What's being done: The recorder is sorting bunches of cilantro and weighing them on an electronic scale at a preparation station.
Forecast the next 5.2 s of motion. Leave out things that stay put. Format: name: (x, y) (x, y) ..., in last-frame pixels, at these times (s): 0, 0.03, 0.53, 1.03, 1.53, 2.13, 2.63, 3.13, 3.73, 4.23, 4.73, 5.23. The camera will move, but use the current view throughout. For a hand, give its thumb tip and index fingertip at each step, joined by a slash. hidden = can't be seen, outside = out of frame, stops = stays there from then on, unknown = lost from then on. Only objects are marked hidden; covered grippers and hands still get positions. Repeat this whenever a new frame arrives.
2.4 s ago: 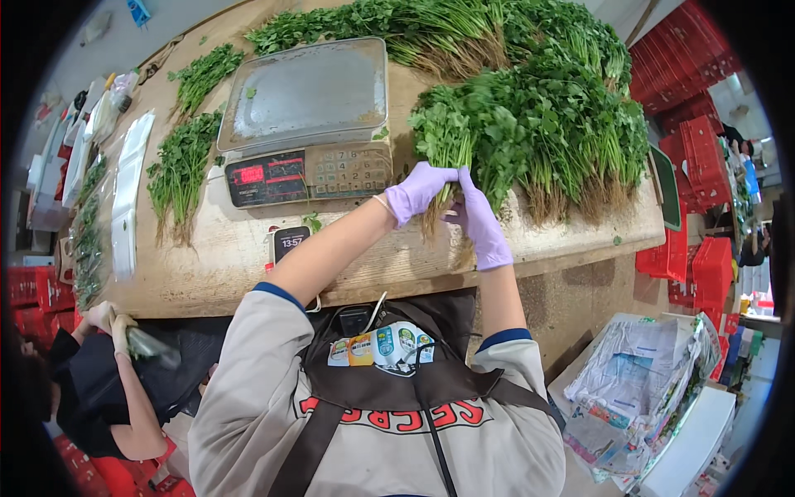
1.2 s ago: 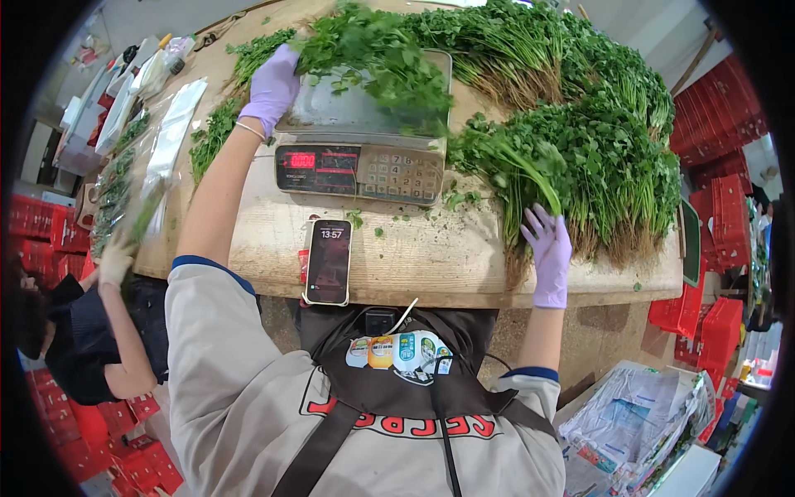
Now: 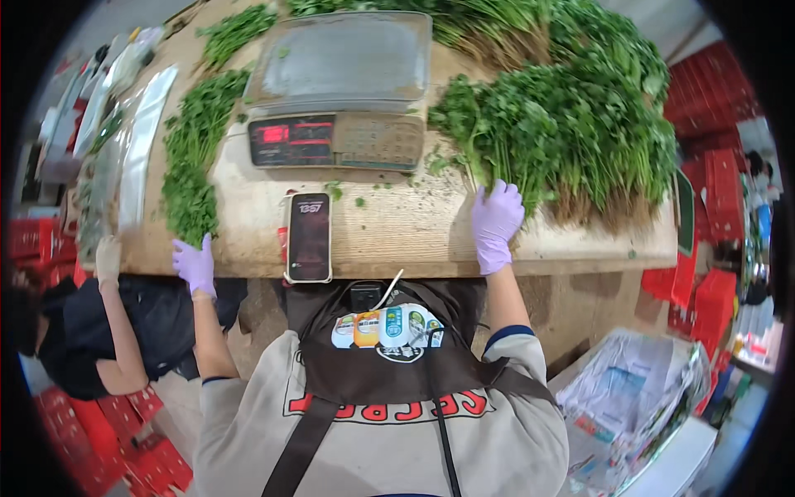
cilantro bunch: (470, 134) (470, 135) (468, 154) (506, 153) (489, 147) (345, 35) (344, 48) (225, 145) (279, 124) (286, 127) (257, 114) (201, 200)
left hand: (201, 226)/(175, 228) (202, 230)/(171, 232) (480, 179)/(488, 185) (497, 175)/(503, 179) (490, 196)/(494, 178) (298, 76)/(305, 42) (315, 74)/(310, 43) (247, 192)/(249, 179) (299, 162)/(308, 145) (318, 152)/(326, 137) (271, 172)/(262, 153) (217, 220)/(192, 200)
right hand: (485, 190)/(501, 187) (483, 189)/(502, 185) (483, 203)/(501, 205) (510, 195)/(505, 193) (518, 199)/(513, 208) (597, 184)/(585, 190) (564, 177)/(552, 182) (481, 168)/(506, 156) (328, 177)/(333, 177) (335, 180)/(348, 176) (428, 115)/(417, 136) (513, 192)/(538, 197)

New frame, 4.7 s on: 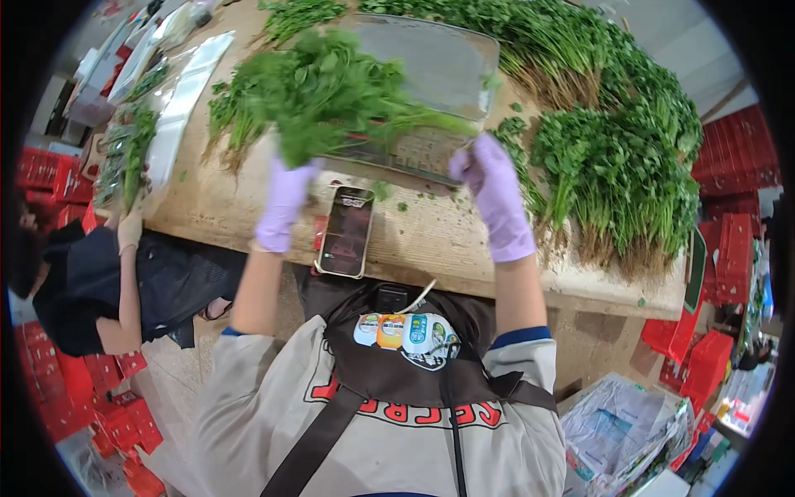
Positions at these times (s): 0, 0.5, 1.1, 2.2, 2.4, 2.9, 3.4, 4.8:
cilantro bunch: (317, 99) (236, 175) (234, 182) (234, 182) (234, 182) (234, 182) (234, 182) hidden
cilantro bunch: hidden (546, 172) (525, 165) (389, 53) (389, 53) (393, 55) (410, 58) (417, 41)
small cilantro sprig bundle: hidden hidden hidden (520, 159) (532, 164) (390, 93) (419, 108) hidden
left hand: (315, 160)/(307, 140) (247, 199)/(225, 173) (527, 195)/(523, 196) (520, 206)/(508, 222) (514, 203)/(497, 204) (332, 53)/(327, 51) (368, 69)/(395, 63) (370, 54)/(370, 25)
right hand: (481, 133)/(468, 152) (539, 218)/(561, 227) (500, 226)/(503, 222) (512, 214)/(492, 219) (494, 218)/(481, 217) (502, 219)/(492, 212) (500, 221)/(490, 217) (387, 108)/(387, 119)

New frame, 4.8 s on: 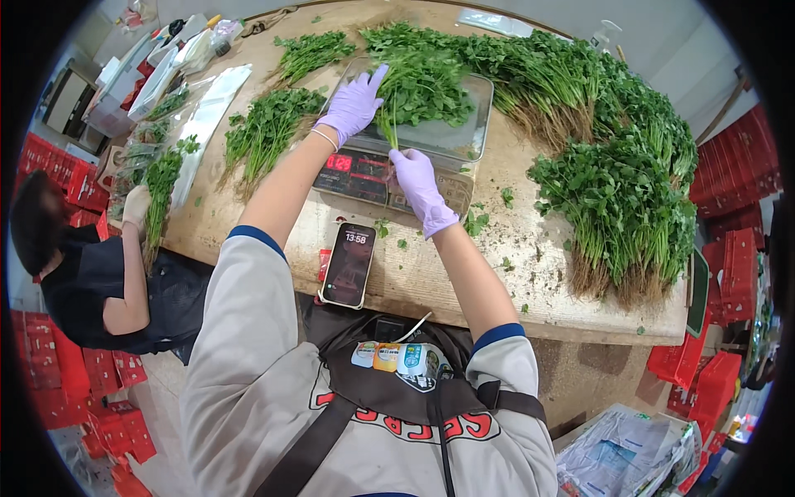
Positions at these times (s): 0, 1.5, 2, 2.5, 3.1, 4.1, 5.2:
cilantro bunch: (420, 87) (247, 196) (257, 210) stops
cilantro bunch: hidden (505, 191) (480, 204) (482, 193) (500, 204) (497, 219) (503, 217)
cilantro bunch: hidden hidden hidden (593, 186) (548, 230) (556, 227) (554, 232)
left hand: (380, 97)/(380, 69) (243, 236)/(223, 228) (478, 229)/(491, 233) (480, 229)/(488, 234) (499, 245)/(484, 232) (495, 267)/(490, 245) (501, 267)/(495, 263)
right hand: (394, 150)/(394, 160) (525, 246)/(518, 251) (570, 254)/(613, 278) (586, 242)/(576, 251) (507, 266)/(490, 262) (496, 275)/(499, 264) (512, 282)/(506, 277)

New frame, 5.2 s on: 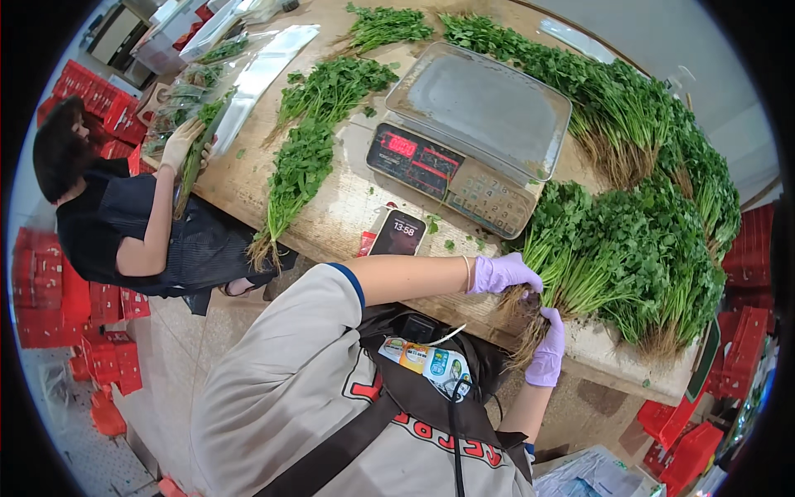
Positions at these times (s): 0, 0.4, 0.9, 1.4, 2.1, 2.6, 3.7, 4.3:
cilantro bunch: (549, 239) (593, 214) (537, 48) (493, 110) (483, 102) (488, 113) (265, 144) (293, 148)
cilantro bunch: (596, 267) (610, 283) (619, 279) (611, 270) (605, 261) (604, 261) (596, 263) (605, 265)
left hand: (538, 289)/(532, 283) (555, 230)/(555, 218) (481, 48)/(477, 40) (427, 69)/(419, 56) (443, 93)/(431, 88) (440, 51)/(440, 42) (253, 178)/(241, 168) (536, 296)/(539, 299)
right hand: (545, 306)/(540, 300) (588, 327)/(583, 315) (601, 335)/(597, 324) (592, 328)/(589, 317) (586, 322)/(583, 310) (582, 318)/(577, 307) (572, 312)/(567, 307) (563, 294)/(561, 282)

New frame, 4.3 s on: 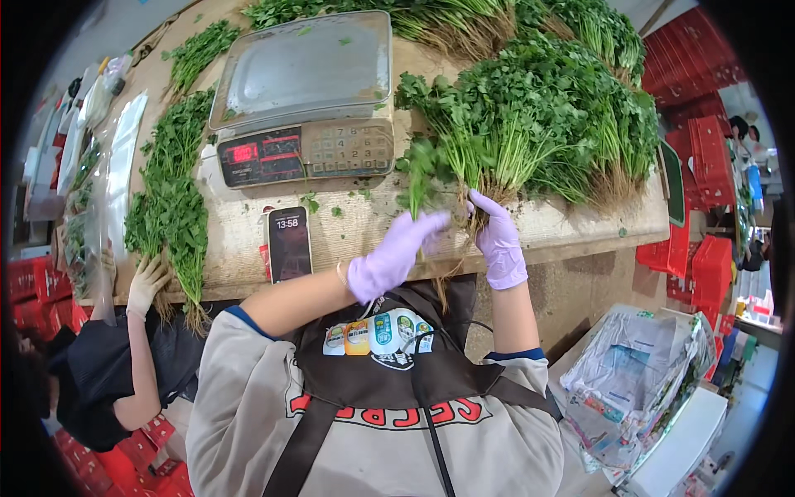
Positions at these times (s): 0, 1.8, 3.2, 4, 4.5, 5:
cilantro bunch: (503, 143) (499, 102) (498, 137) stops
cilantro bunch: hidden (412, 12) (290, 60) stops
left hand: (440, 213)/(449, 213) (383, 9)/(375, 18) (254, 55)/(248, 54) (255, 73)/(249, 61) (244, 24)/(237, 32) outside
right hand: (474, 194)/(467, 184) (580, 149)/(575, 169) (563, 191)/(556, 211) (558, 196)/(551, 213) stops

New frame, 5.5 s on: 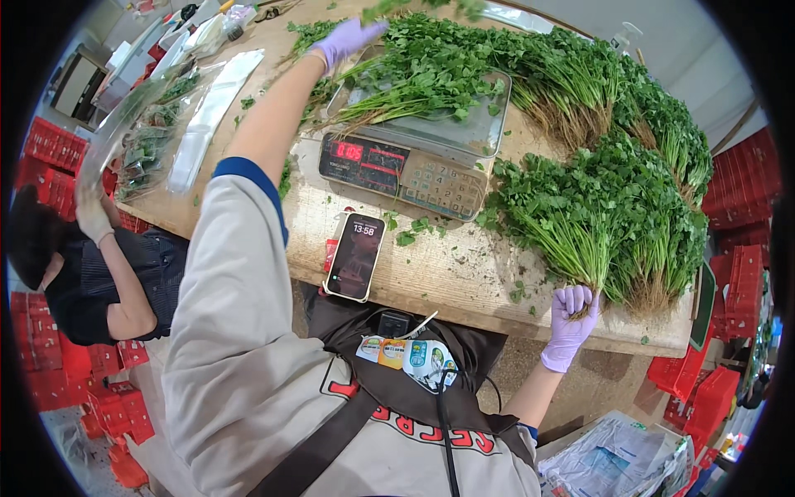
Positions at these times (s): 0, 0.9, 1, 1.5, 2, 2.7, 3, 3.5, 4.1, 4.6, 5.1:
cilantro bunch: (565, 224) (558, 223) (555, 220) (554, 218) (549, 259) (544, 242) (577, 243) (547, 230) (578, 236) (568, 241) (565, 237)
cilantro bunch: (420, 87) (306, 89) (299, 124) (294, 195) stops
cilantro bunch: hidden hidden hidden hidden (510, 229) (502, 227) (512, 217) (509, 205) (427, 32) (398, 90) (430, 87)
left hand: (394, 29)/(376, 24) (314, 119)/(305, 110) (310, 154)/(301, 147) (328, 137)/(320, 135) (510, 266)/(507, 258) (505, 272)/(494, 265) (515, 263)/(510, 257) (505, 262)/(503, 256) (400, 87)/(400, 79) (342, 33)/(339, 22) (385, 81)/(383, 71)
right hand: (599, 288)/(589, 304) (592, 284)/(583, 300) (590, 280)/(581, 296) (568, 273)/(554, 287) (519, 295)/(507, 292) (512, 292)/(502, 286) (518, 288)/(511, 280) (557, 282)/(545, 300) (605, 306)/(593, 318) (589, 308)/(575, 322) (582, 298)/(569, 313)

